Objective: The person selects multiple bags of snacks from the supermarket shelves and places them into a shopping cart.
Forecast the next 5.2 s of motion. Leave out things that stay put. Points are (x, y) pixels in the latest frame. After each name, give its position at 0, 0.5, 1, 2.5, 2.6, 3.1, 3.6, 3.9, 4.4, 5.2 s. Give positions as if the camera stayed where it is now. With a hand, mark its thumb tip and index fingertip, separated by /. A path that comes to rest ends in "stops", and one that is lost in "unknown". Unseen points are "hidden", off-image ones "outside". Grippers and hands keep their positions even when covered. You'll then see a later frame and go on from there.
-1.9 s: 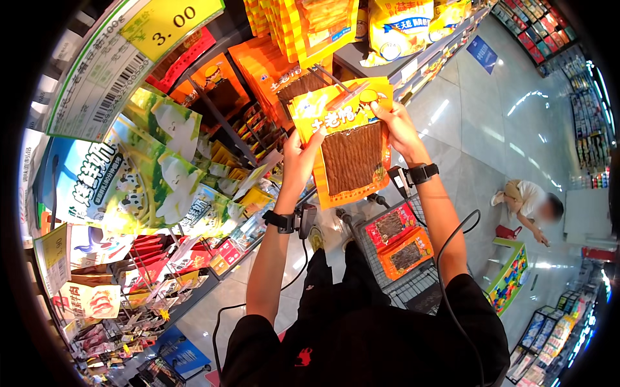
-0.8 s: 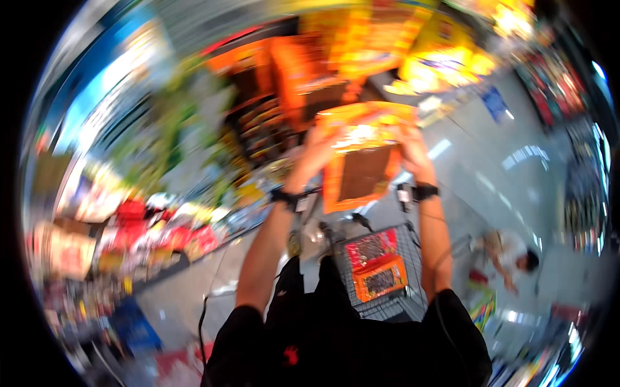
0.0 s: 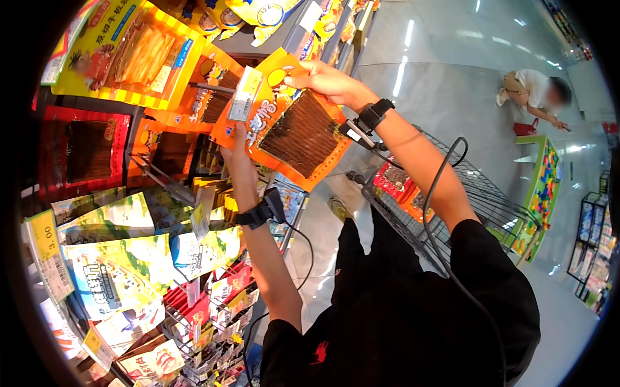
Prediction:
bunch of orange snack bags: (289, 124) (340, 147) (417, 224) (428, 199) stops
bunch of orange snack bags: (205, 92) (205, 92) (205, 92) (205, 92) (205, 92) (232, 104) (179, 99) (195, 106) (221, 110) (266, 126)
left hand: (238, 124)/(235, 116) (310, 162)/(303, 151) (419, 229)/(419, 217) (289, 177)/(271, 170) (257, 151)/(227, 156) (210, 96)/(174, 107) (201, 105)/(170, 112) (209, 115)/(177, 125) (220, 114)/(188, 125) (234, 130)/(210, 126)
right hand: (285, 81)/(275, 78) (369, 126)/(360, 113) (432, 236)/(433, 231) (441, 205)/(447, 205) (440, 194)/(442, 191) (251, 94)/(248, 66) (250, 97)/(249, 78) (246, 91)/(243, 79) (233, 78)/(237, 75) (267, 82)/(262, 77)

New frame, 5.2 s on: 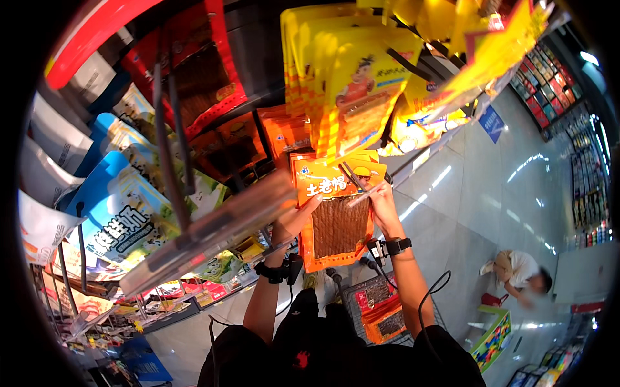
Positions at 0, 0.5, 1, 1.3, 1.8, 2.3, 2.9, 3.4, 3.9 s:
bunch of orange snack bags: (337, 211) (352, 232) (356, 242) (349, 247) (375, 310) (390, 339) (385, 311) (386, 315) (388, 318)
left hand: (319, 199)/(298, 175) (335, 218)/(326, 198) (338, 228)/(338, 222) (333, 231)/(332, 224) (369, 312)/(381, 288) (389, 338)/(396, 325) (386, 312)/(384, 293) (393, 314)/(388, 299) (394, 311)/(389, 299)
right hand: (362, 182)/(359, 174) (377, 203)/(373, 193) unknown

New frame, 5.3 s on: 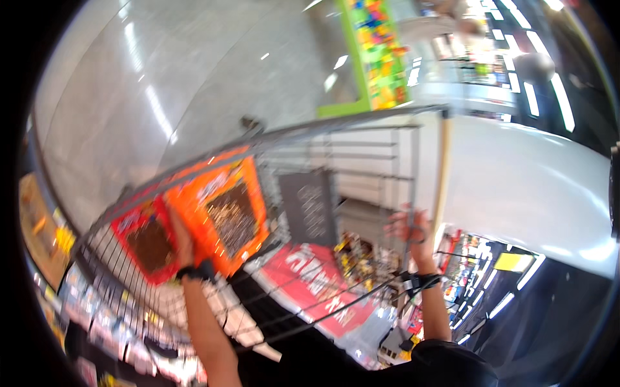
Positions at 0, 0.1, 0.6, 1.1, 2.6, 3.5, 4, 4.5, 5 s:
bunch of orange snack bags: hidden hidden (232, 215) (230, 217) (207, 228) (215, 225) (221, 220) hidden hidden
bunch of orange snack bags: (223, 211) (230, 213) (256, 211) (257, 211) (240, 220) (242, 221) (238, 226) (204, 249) (194, 248)
stack of orange snack bags: hidden hidden (202, 223) (202, 223) (188, 227) (190, 229) (193, 225) hidden hidden
left hand: (170, 207)/(172, 194) (175, 209)/(183, 200) (204, 202)/(183, 203) (203, 208)/(185, 205) (179, 217)/(169, 211) (176, 225)/(173, 223) (173, 224)/(180, 218) (168, 223)/(179, 217) (148, 237)/(165, 229)
right hand: (429, 211)/(402, 206) (420, 212)/(397, 210) (419, 220)/(401, 221) (426, 232)/(417, 224) (256, 196)/(258, 199) (248, 185)/(248, 187) (253, 183)/(248, 191) (230, 193)/(230, 196) (243, 192)/(227, 199)

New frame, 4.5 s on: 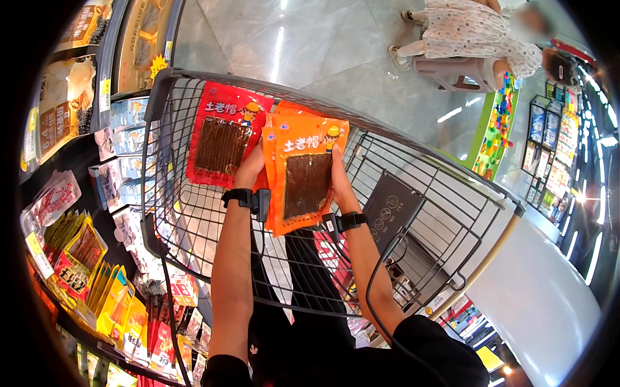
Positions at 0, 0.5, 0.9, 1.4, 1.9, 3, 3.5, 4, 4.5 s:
bunch of orange snack bags: (304, 172) (297, 164) (299, 161) (290, 171) (292, 145) (312, 166) stops
left hand: (271, 131)/(277, 135) (249, 127)/(258, 134) (257, 118)/(276, 120) (239, 142)/(255, 132) (101, 351)/(91, 319) unknown
right hand: (340, 149)/(328, 152) (345, 157)/(323, 153) (339, 157)/(316, 155) (341, 158)/(323, 153) (343, 147)/(326, 148) (362, 226)/(358, 232) (369, 242)/(360, 235) (367, 273)/(354, 256) (370, 272)/(356, 257)

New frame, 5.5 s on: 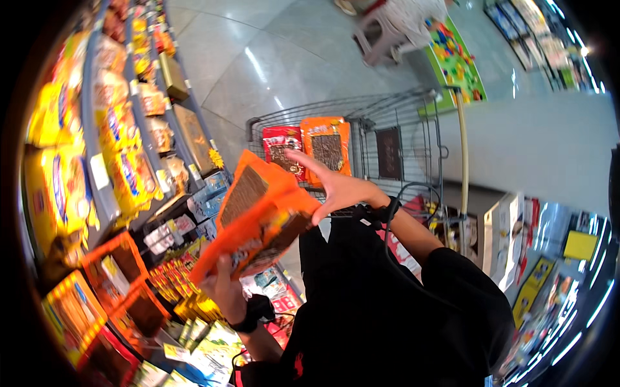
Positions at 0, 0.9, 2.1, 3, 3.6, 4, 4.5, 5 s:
bunch of orange snack bags: (257, 221) (382, 160) (360, 141) (367, 147) stops
bunch of orange snack bags: (116, 269) (116, 269) (116, 269) (116, 269) (130, 264) (143, 273) (126, 272) (131, 269)
left hand: (220, 250)/(215, 243) (355, 147)/(351, 151) (318, 154)/(298, 151) (174, 289)/(168, 287) (118, 284)/(119, 293) (116, 283)/(113, 288) (116, 281)/(118, 294) (116, 284)/(119, 281)
right hand: (316, 226)/(293, 154) (386, 176)/(395, 168) (365, 159)/(376, 146) (320, 160)/(320, 153) (168, 238)/(166, 234) (292, 197)/(291, 195) (368, 209)/(367, 205) (377, 212)/(376, 210)

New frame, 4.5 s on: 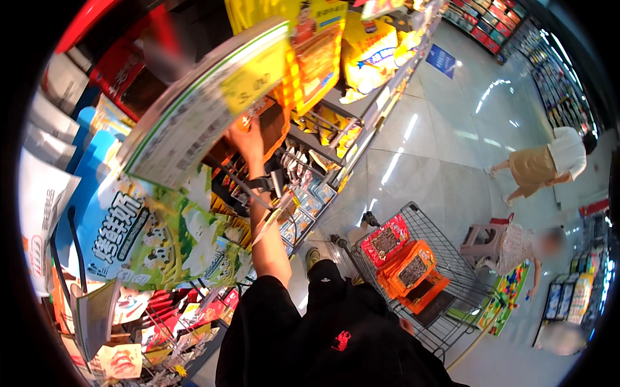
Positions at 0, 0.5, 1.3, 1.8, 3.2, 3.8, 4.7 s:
bunch of orange snack bags: (262, 129) (279, 138) (350, 186) (430, 252) (441, 301) (428, 272) (439, 275)
left hand: (253, 116)/(235, 119) (262, 119)/(262, 122) (323, 166)/(317, 160) (418, 235)/(414, 223) (410, 283)/(412, 276) (376, 297)/(384, 289) (361, 280)/(367, 275)
right hand: (398, 319)/(398, 317) (395, 327)/(393, 326) (382, 314)/(381, 310) (425, 301)/(441, 281) (441, 303)/(445, 305) (421, 270)/(428, 270) (475, 311)/(484, 309)

